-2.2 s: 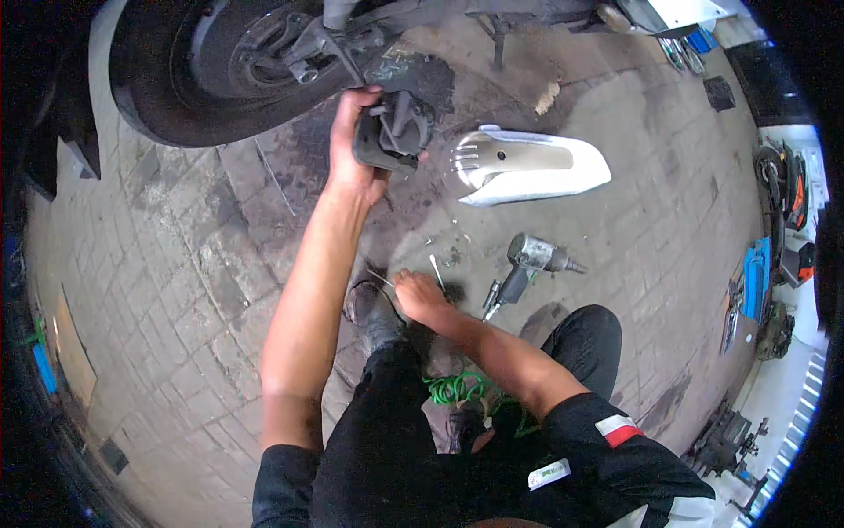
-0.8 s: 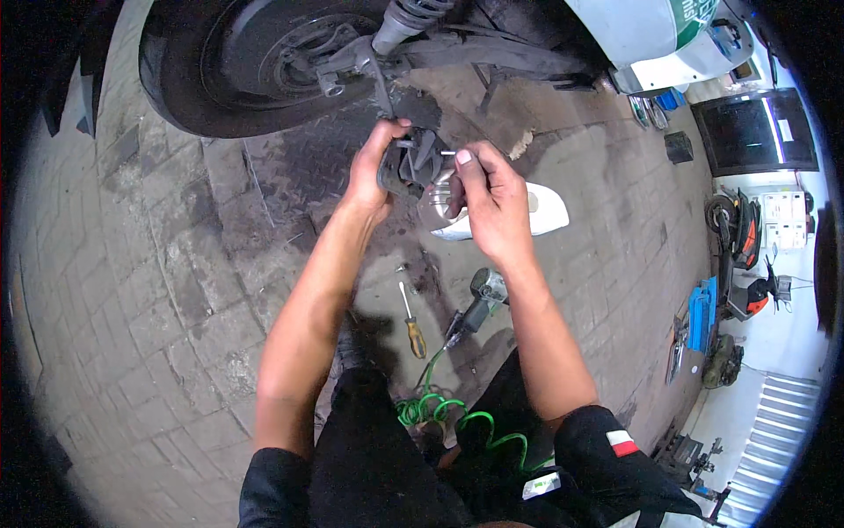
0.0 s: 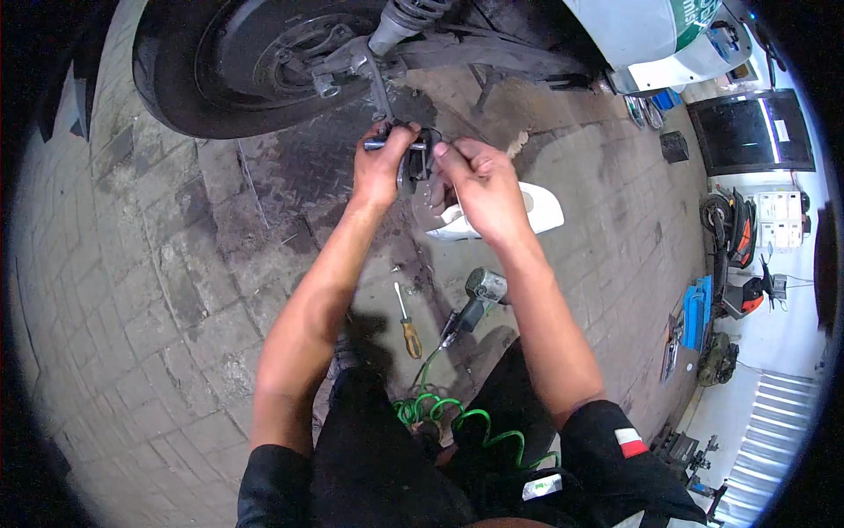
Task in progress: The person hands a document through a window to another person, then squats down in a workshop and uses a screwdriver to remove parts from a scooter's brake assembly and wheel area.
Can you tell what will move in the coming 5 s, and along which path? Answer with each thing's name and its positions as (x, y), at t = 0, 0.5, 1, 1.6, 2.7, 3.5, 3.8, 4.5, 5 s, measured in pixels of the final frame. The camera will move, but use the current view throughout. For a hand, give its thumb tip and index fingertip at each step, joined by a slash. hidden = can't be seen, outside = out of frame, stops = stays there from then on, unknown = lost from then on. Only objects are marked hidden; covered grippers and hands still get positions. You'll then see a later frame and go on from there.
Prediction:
dark metal brake caliper: (413, 156) (418, 161) (430, 152) (388, 172) (392, 167) (387, 167) (379, 167) (387, 162) (386, 164)
L-shaped hex key: (443, 178) (456, 206) (464, 150) (457, 149) (458, 120) (411, 188) (408, 217) (428, 173) (426, 161)
left hand: (408, 126)/(414, 131) (393, 125)/(412, 133) (412, 122)/(422, 122) (377, 126)/(404, 136) (388, 134)/(400, 141) stops
right hand: (443, 145)/(440, 171) (459, 154)/(450, 179) (466, 144)/(464, 169) (463, 134)/(482, 105) (466, 215)/(441, 169) (452, 212)/(422, 171) (437, 261)/(410, 219) (444, 229)/(421, 191) (423, 178)/(439, 142)

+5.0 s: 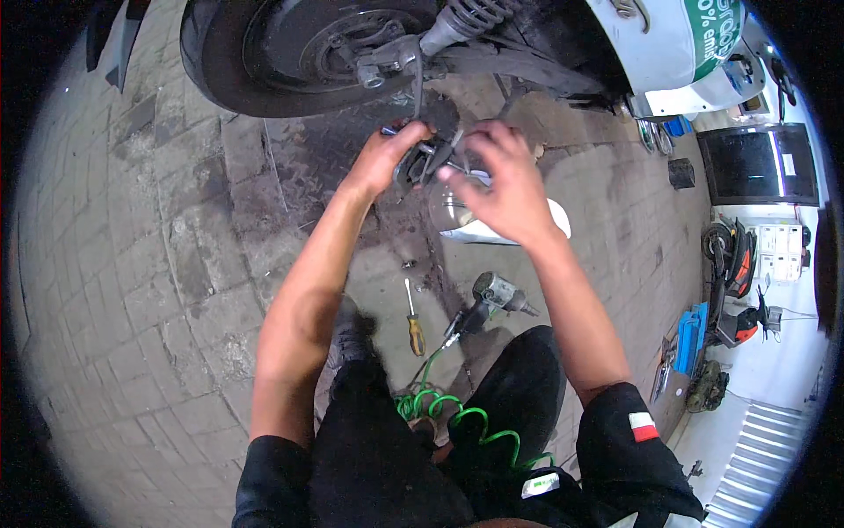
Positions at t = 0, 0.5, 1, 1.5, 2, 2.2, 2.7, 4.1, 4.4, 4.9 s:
L-shaped hex key: (463, 160) (479, 166) (440, 255) (451, 245) (503, 231) (485, 184) (469, 218) (494, 153) (472, 185) (496, 125)
left hand: (427, 127)/(433, 134) (422, 125)/(431, 130) (421, 120)/(434, 123) (404, 116)/(437, 134) (412, 117)/(443, 133) (414, 116)/(440, 127) (417, 122)/(434, 127) (427, 127)/(446, 138) stops
right hand: (459, 175)/(476, 144) (467, 175)/(480, 173) (431, 264)/(443, 281) (459, 248)/(460, 248) (512, 187)/(498, 207) (485, 176)/(480, 184) (474, 167)/(472, 181) (536, 99)/(509, 113) (490, 184)/(471, 200) (512, 197)/(475, 176)

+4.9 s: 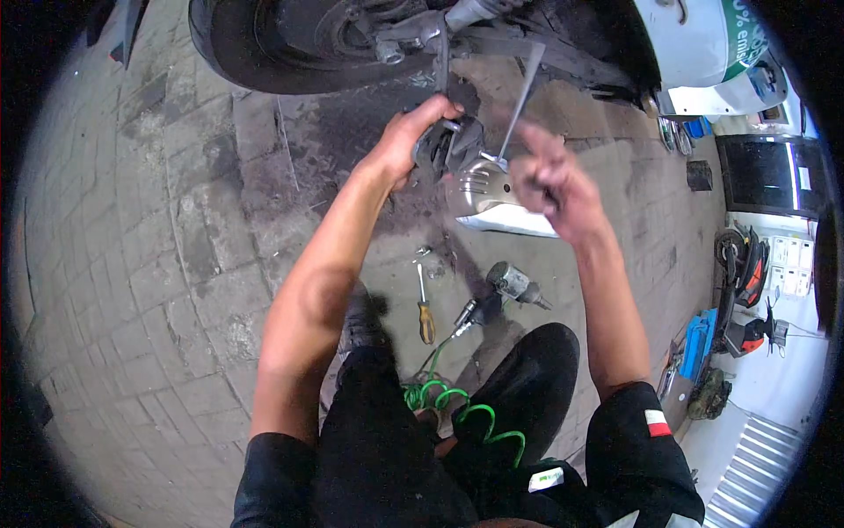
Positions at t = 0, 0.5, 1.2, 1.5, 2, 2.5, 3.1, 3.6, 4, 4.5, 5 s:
dark metal brake caliper: (450, 143) (445, 142) (455, 143) (449, 144) (452, 142) (444, 143) (435, 143) (443, 148) (436, 145) (433, 142) (445, 142)
L-shaped hex key: (518, 108) (498, 165) (525, 121) (516, 112) (519, 125) (494, 165) (493, 154) (510, 161) (475, 240) (441, 279) (467, 296)
left hand: (448, 104)/(459, 116) (443, 106)/(456, 116) (451, 106)/(463, 116) (449, 108)/(460, 118) (451, 105)/(462, 118) (443, 105)/(455, 112) (432, 100)/(458, 115) (435, 100)/(455, 111) (423, 100)/(449, 113) (428, 98)/(458, 119) (433, 100)/(462, 110)
right hand: (533, 184)/(495, 160) (521, 192)/(499, 149) (533, 194)/(517, 161) (529, 199)/(512, 163) (514, 209)/(511, 184) (522, 222)/(505, 186) (469, 159)/(492, 158) (516, 161)/(524, 173) (474, 220)/(457, 233) (437, 264)/(444, 269) (470, 191)/(464, 183)

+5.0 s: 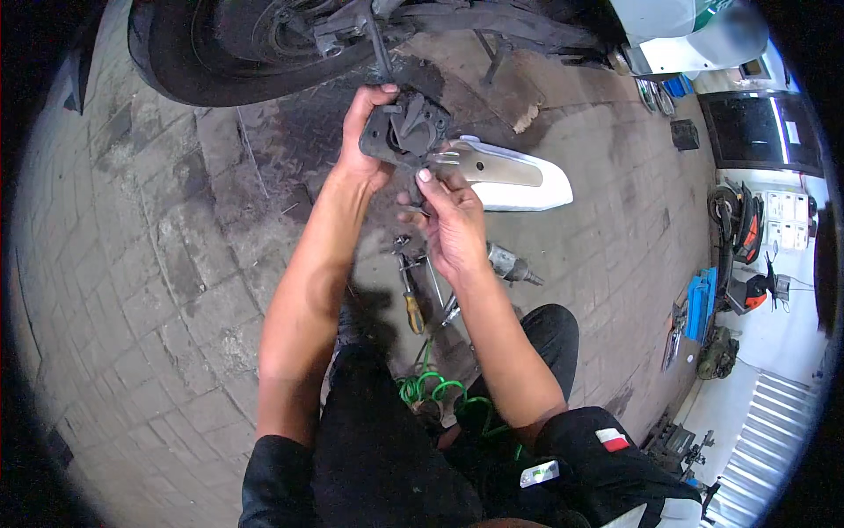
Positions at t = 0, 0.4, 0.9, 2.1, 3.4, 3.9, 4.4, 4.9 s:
dark metal brake caliper: (404, 128) (399, 132) (388, 135) (373, 124) (347, 125) (315, 79) stops
dark brake pad: hidden hidden hidden (401, 162) (438, 225) (406, 224) hidden hidden
dark brake pad: hidden hidden hidden hidden hidden (341, 187) (380, 301) (370, 299)
left hand: (379, 88)/(413, 93) (379, 88)/(413, 97) (374, 89)/(407, 100) (340, 102)/(361, 88) (293, 113)/(343, 99) (329, 190)/(340, 193) (391, 305)/(382, 302) (388, 305)/(382, 303)
right hand: (429, 175)/(426, 168) (400, 248)/(403, 247) (433, 198)/(430, 197) (418, 139)/(423, 144) (441, 212)/(434, 211) (400, 233)/(407, 219) (566, 256)/(563, 258) (653, 74)/(648, 84)

